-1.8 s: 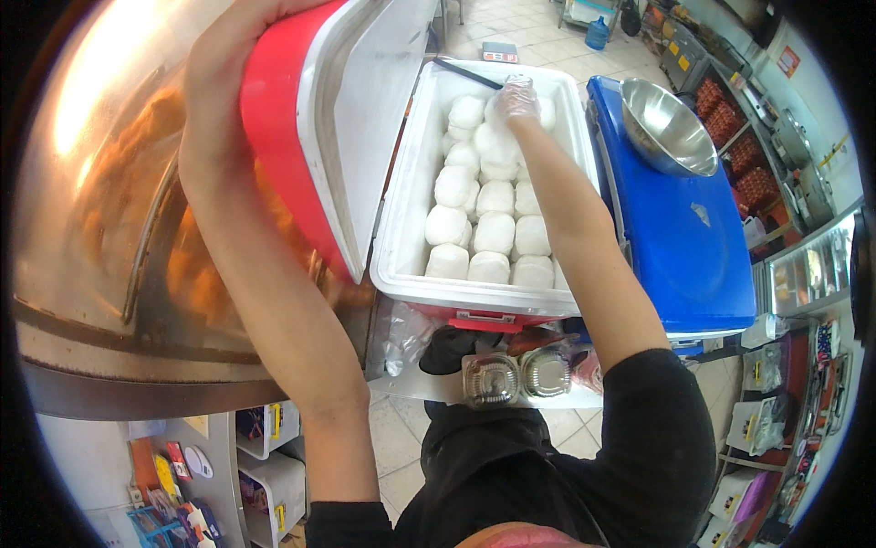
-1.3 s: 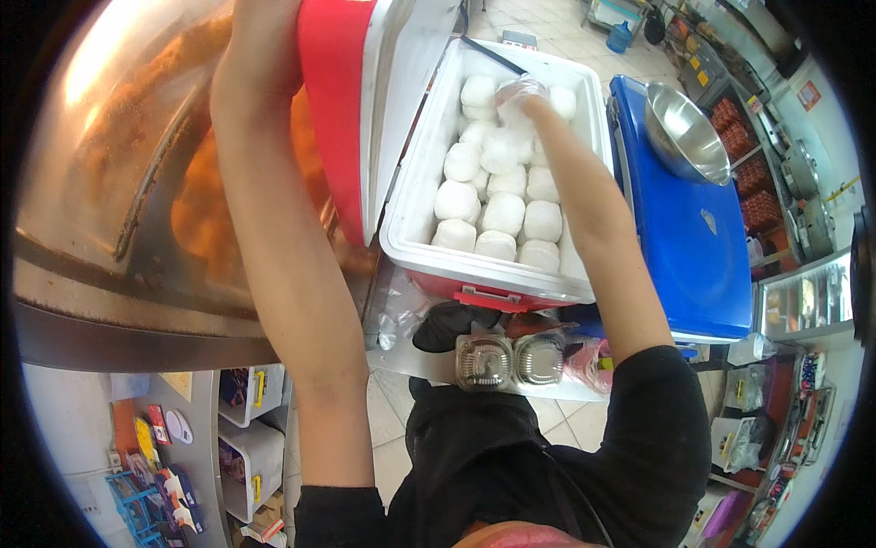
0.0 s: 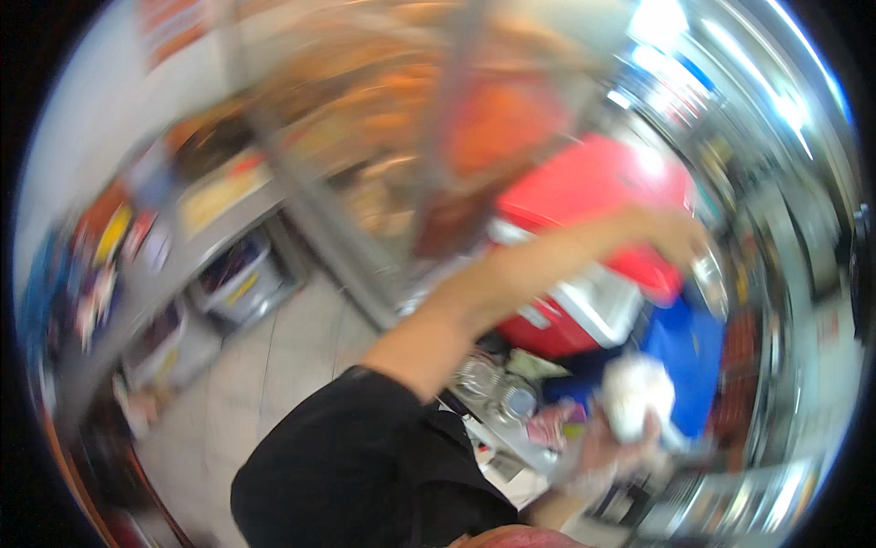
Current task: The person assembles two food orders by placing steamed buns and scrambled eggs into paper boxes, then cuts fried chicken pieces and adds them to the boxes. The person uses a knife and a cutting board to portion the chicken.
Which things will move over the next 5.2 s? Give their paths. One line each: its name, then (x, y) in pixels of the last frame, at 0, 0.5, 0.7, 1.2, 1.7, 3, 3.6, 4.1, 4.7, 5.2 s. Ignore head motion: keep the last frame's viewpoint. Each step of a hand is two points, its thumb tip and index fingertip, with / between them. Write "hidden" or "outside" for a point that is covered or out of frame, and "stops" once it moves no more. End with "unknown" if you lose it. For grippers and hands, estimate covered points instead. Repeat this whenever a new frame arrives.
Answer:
red cooler lid: (595, 205) (508, 241) (508, 241) (508, 241) (508, 241) hidden hidden hidden hidden hidden
white wrapped bun: (638, 381) (275, 375) (203, 381) (108, 399) (93, 318) (103, 340) (100, 332) (99, 328) stops
white wrapped bun: (631, 414) (272, 400) (211, 392) (114, 297) (128, 297) hidden (106, 295) stops
purple paper meal box: (87, 305) (87, 305) (87, 305) (87, 305) (87, 305) (96, 322) (96, 314) (94, 310) stops
black scoop with metal handle: hidden hidden hidden (103, 260) (103, 260) (119, 263) (111, 221) (114, 238) (114, 257) (98, 292)
left hand: (691, 273)/(690, 266) (269, 371)/(282, 369) (199, 378)/(203, 379) (101, 399)/(108, 391) (99, 321)/(88, 317) (103, 334)/(96, 340) (103, 328)/(102, 339) (101, 323)/(99, 334) stops
right hand: (653, 402)/(638, 376) (271, 389)/(285, 371) (210, 390)/(220, 376) (107, 297)/(113, 292) (125, 292)/(134, 287) (118, 254)/(120, 251) (114, 228)/(115, 211) (118, 242)/(114, 230) (112, 262)/(119, 252) (93, 293)/(102, 285)

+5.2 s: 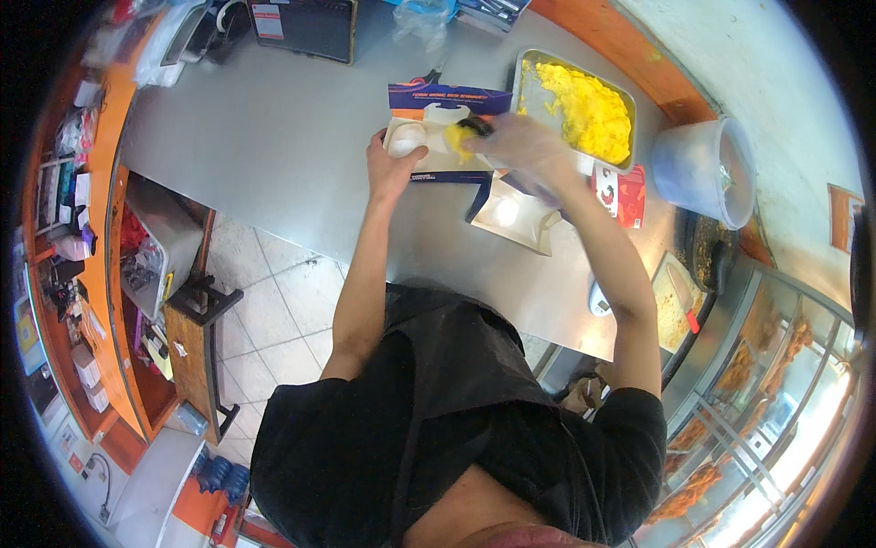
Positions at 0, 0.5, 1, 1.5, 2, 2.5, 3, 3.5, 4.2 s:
black scoop with metal handle: (472, 130) (473, 118) (557, 70) (531, 123) (536, 149) (526, 121) (534, 158) (521, 132) (488, 108)
right hand: (475, 145)/(493, 138) (511, 147)/(507, 105) (558, 97)/(569, 67) (547, 135)/(544, 112) (541, 185)/(541, 137) (548, 147)/(533, 109) (555, 180)/(542, 150) (530, 157)/(533, 150) (513, 126)/(517, 103)

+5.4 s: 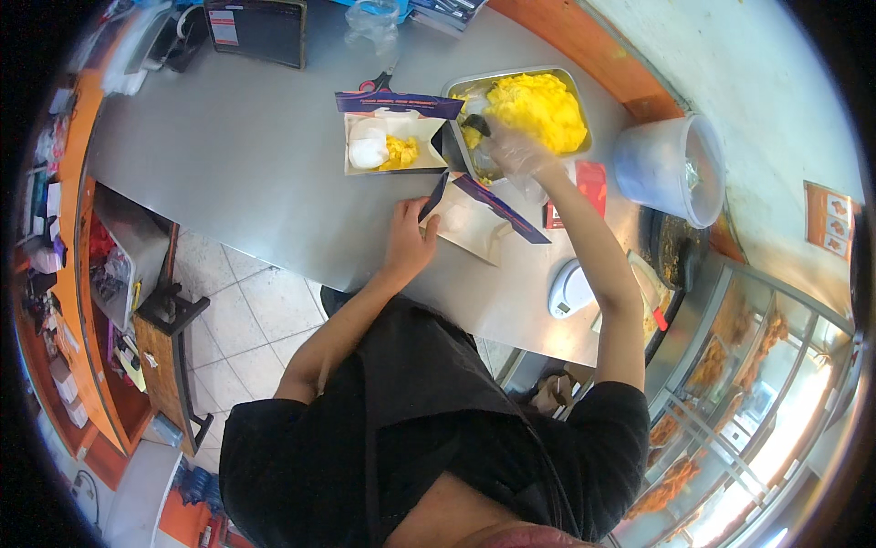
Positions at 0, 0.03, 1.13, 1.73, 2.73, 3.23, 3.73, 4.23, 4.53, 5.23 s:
black scoop with metal handle: (475, 129) (475, 131) (490, 219) (530, 94) (489, 89) (474, 115) (499, 169) (484, 160) (502, 138) (478, 216)
left hand: (438, 216)/(430, 197) (436, 212)/(428, 196) (461, 210)/(433, 163) (460, 214)/(432, 160) (434, 204)/(425, 178) (437, 185)/(441, 171) (424, 208)/(426, 193) (424, 212)/(414, 190) stops
right hand: (484, 140)/(486, 117) (485, 142)/(486, 122) (490, 250)/(510, 220) (539, 119)/(551, 97) (489, 115)/(492, 95) (502, 137)/(485, 108) (519, 193)/(513, 158) (491, 180)/(500, 159) (507, 144)/(513, 146) (480, 244)/(499, 223)

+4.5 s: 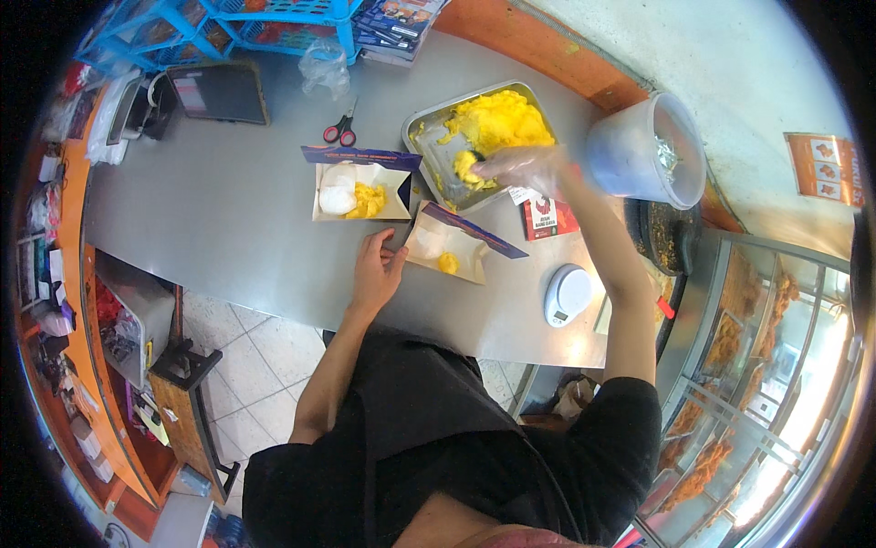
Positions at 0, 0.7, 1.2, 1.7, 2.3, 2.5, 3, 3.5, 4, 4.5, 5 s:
black scoop with metal handle: (469, 166) (459, 248) (474, 241) (508, 180) (484, 120) (472, 139) (458, 154) (449, 144) (455, 190) (457, 190) (460, 181)
right hand: (472, 172)/(483, 171) (466, 274)/(482, 250) (479, 274)/(501, 240) (530, 222)/(532, 182) (496, 146)/(506, 118) (484, 158)/(496, 137) (474, 171)/(480, 155) (475, 170)/(463, 136) (499, 188)/(461, 168) (469, 208)/(479, 184) (463, 197)/(472, 195)

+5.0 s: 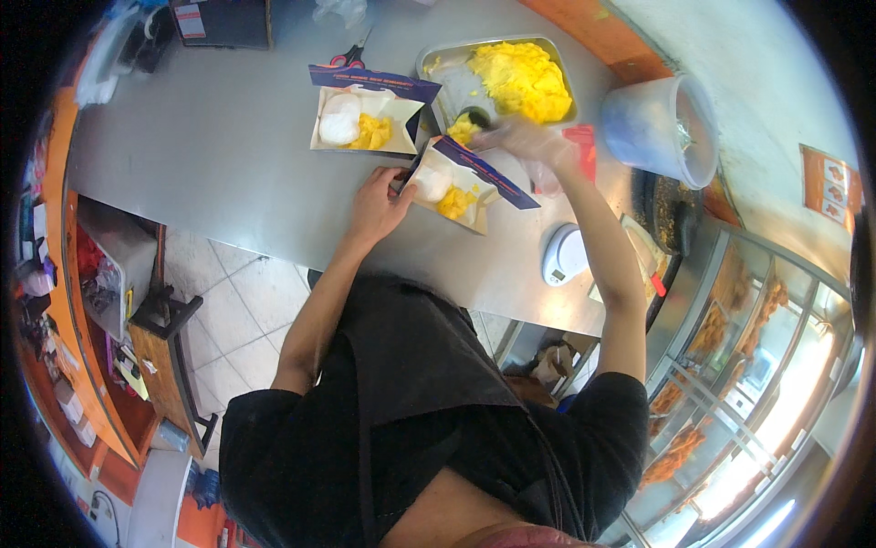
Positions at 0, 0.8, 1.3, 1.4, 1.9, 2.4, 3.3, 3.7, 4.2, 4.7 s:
purple paper meal box: (368, 112) (368, 112) (368, 112) (368, 112) (365, 107) (376, 155) (395, 169) (373, 170) (373, 170) (387, 153)
purple paper meal box: (463, 182) (461, 180) (455, 187) (462, 185) (479, 197) stops
black scoop with metal handle: (472, 122) (470, 200) (502, 158) (515, 101) (477, 75) stops
clear packet of green sauce: hidden hidden hidden hidden hidden hidden hidden (682, 118) (490, 144) (466, 193)
left hand: (415, 187)/(404, 173) (413, 185)/(403, 173) (408, 184)/(404, 172) (406, 183)/(404, 173) (370, 152)/(369, 135) (359, 195)/(364, 188) (348, 212)/(349, 195) (337, 234)/(334, 220) (446, 191)/(435, 150) (359, 134)/(346, 119)
right hand: (474, 138)/(482, 139) (482, 243)/(485, 222) (521, 205)/(510, 184) (517, 155)/(508, 128) (539, 198)/(540, 193) (680, 148)/(688, 139) (662, 110)/(657, 103) (701, 115)/(699, 114) (568, 151)/(556, 142) (505, 211)/(496, 209)

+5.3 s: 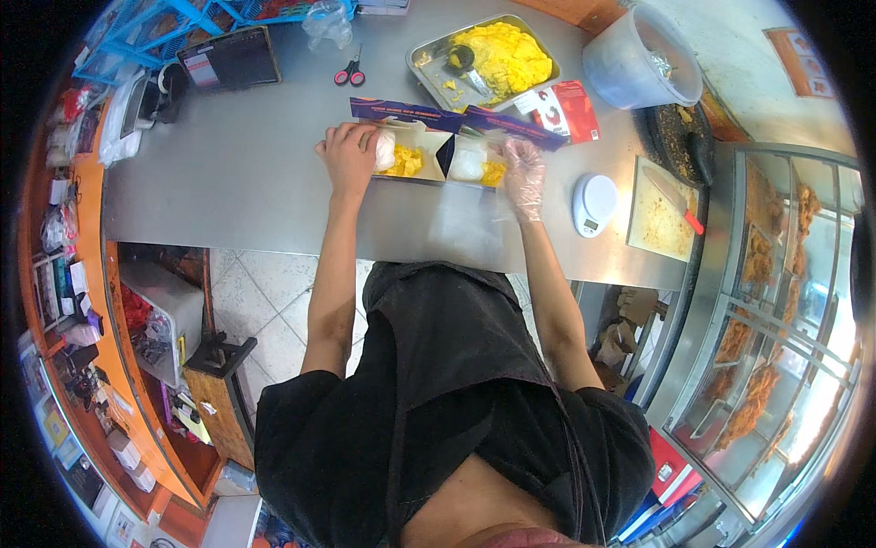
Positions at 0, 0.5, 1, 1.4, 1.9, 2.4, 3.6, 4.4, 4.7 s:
clear packet of green sauce: (498, 148) (503, 150) (536, 63) hidden hidden hidden hidden hidden hidden
clear packet of brown sauce: hidden hidden hidden hidden hidden outside (443, 226) (374, 129) (377, 143)
clear packet of brown sauce: hidden hidden hidden hidden hidden outside (455, 199) (500, 165) (506, 166)
left hand: (374, 134)/(371, 130) (426, 170)/(423, 163) (427, 195)/(426, 183) (315, 227)/(302, 220) (297, 213)/(276, 216) (298, 216)/(280, 215) (433, 217)/(443, 203) (366, 119)/(367, 116) (360, 130)/(355, 124)
right hand: (506, 143)/(502, 145) (512, 157)/(513, 151) (585, 79)/(576, 76) (661, 23)/(666, 15) outside outside (469, 186)/(467, 183) (523, 163)/(519, 162) (528, 164)/(523, 163)

